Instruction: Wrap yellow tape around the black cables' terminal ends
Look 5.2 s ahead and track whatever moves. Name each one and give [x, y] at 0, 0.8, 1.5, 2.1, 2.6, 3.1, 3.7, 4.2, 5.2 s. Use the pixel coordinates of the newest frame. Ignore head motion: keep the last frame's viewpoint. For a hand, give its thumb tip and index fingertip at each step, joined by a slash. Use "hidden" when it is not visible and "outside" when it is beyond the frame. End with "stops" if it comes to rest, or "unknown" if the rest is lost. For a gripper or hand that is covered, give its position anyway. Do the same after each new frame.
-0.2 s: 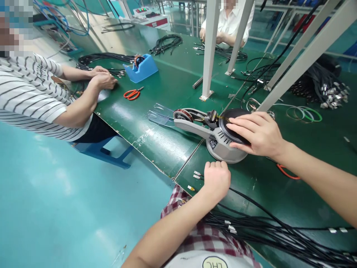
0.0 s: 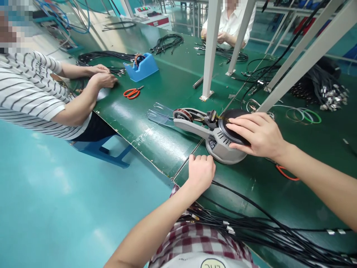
left hand: [214, 162]/[212, 166] [214, 162]/[213, 166] [221, 167]/[220, 170] [219, 165]/[217, 169] [221, 167]/[219, 169] [208, 158]/[207, 162] stops
right hand: [231, 147]/[227, 126] [247, 153]/[258, 127] [230, 158]/[255, 131] [230, 157]/[254, 132] [229, 159]/[255, 132] [223, 159]/[256, 134] stops

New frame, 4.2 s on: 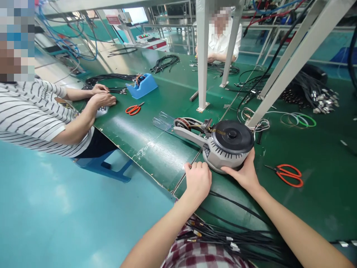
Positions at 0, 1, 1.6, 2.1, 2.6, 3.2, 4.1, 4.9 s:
left hand: [208, 169]/[208, 173] [209, 169]/[208, 173] [212, 172]/[212, 176] [213, 173]/[213, 177] [216, 174]/[215, 178] [216, 175]/[215, 178] [217, 176]/[216, 180] [207, 169]/[207, 173]

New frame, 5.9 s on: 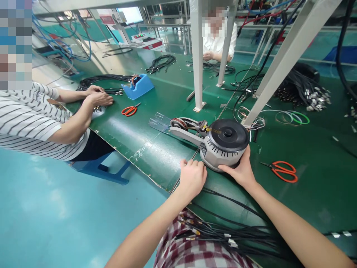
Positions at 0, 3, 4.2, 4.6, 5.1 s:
left hand: [205, 167]/[203, 172] [217, 171]/[215, 176] [213, 175]/[212, 178] stops

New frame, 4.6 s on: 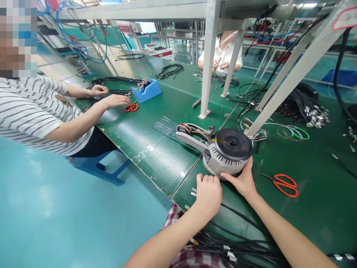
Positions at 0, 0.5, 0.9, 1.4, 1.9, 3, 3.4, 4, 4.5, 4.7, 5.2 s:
left hand: [215, 182]/[214, 185] [213, 180]/[213, 184] [210, 176]/[209, 181] [209, 177]/[208, 181] [208, 176]/[208, 180] [206, 174]/[205, 178] [213, 181]/[213, 184] [212, 179]/[210, 184] [216, 183]/[215, 186] [208, 176]/[207, 181] [208, 176]/[207, 181]

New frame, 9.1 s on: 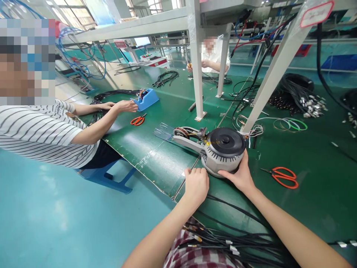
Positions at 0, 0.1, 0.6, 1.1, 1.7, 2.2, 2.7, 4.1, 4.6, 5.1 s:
left hand: [205, 174]/[205, 178] [210, 177]/[210, 181] [204, 173]/[204, 177] [208, 175]/[207, 180] [209, 176]/[208, 180] [212, 178]/[211, 182] [214, 179]/[214, 182] [213, 178]/[212, 182] [214, 180]/[215, 184] [209, 176]/[209, 181]

